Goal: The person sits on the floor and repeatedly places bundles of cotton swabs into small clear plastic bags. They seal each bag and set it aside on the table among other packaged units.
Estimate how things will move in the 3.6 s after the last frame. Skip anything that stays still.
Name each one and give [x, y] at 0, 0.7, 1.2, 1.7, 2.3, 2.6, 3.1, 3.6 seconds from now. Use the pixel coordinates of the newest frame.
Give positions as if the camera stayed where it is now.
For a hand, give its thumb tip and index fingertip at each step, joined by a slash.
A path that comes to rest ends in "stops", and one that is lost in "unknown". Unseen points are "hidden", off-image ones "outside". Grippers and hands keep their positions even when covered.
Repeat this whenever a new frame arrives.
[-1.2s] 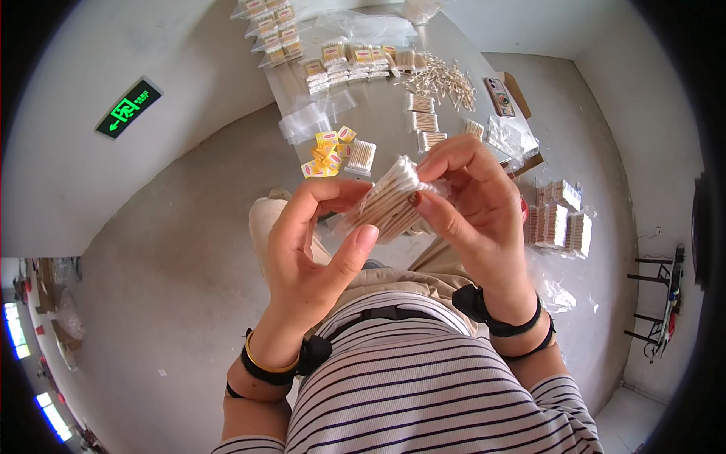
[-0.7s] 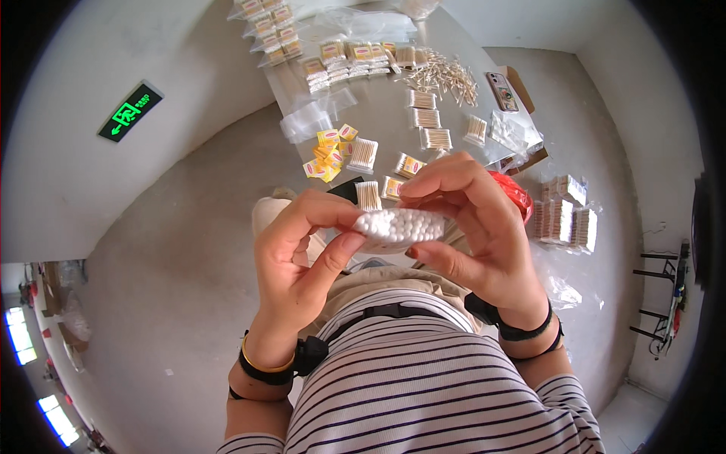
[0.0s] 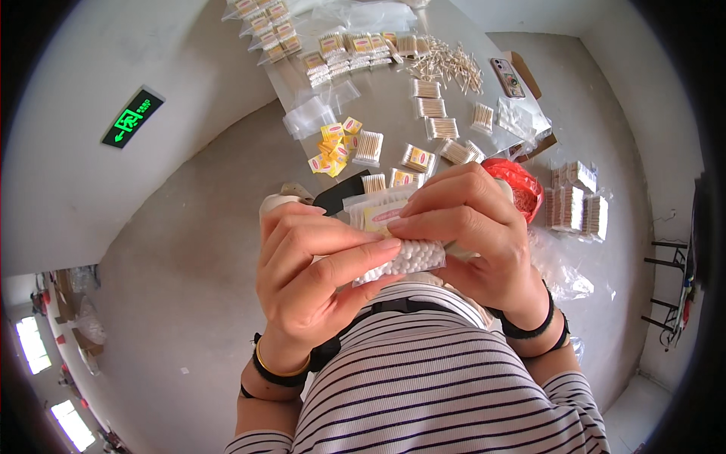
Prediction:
clear bag of cotton swabs: [396, 239] [392, 255] [411, 253] [419, 257] [418, 258] [424, 261] [417, 267] [394, 211]
left hand: [401, 270]/[390, 245] [415, 277]/[391, 228] [402, 268]/[399, 242] [393, 269]/[406, 255] [413, 270]/[404, 232] [421, 291]/[415, 249] [403, 279]/[416, 244] [375, 218]/[354, 177]
right hand: [410, 258]/[402, 222] [395, 258]/[389, 226] [420, 237]/[407, 224] [425, 248]/[410, 232] [418, 251]/[408, 230] [421, 247]/[402, 226] [406, 247]/[395, 222] [423, 217]/[418, 177]

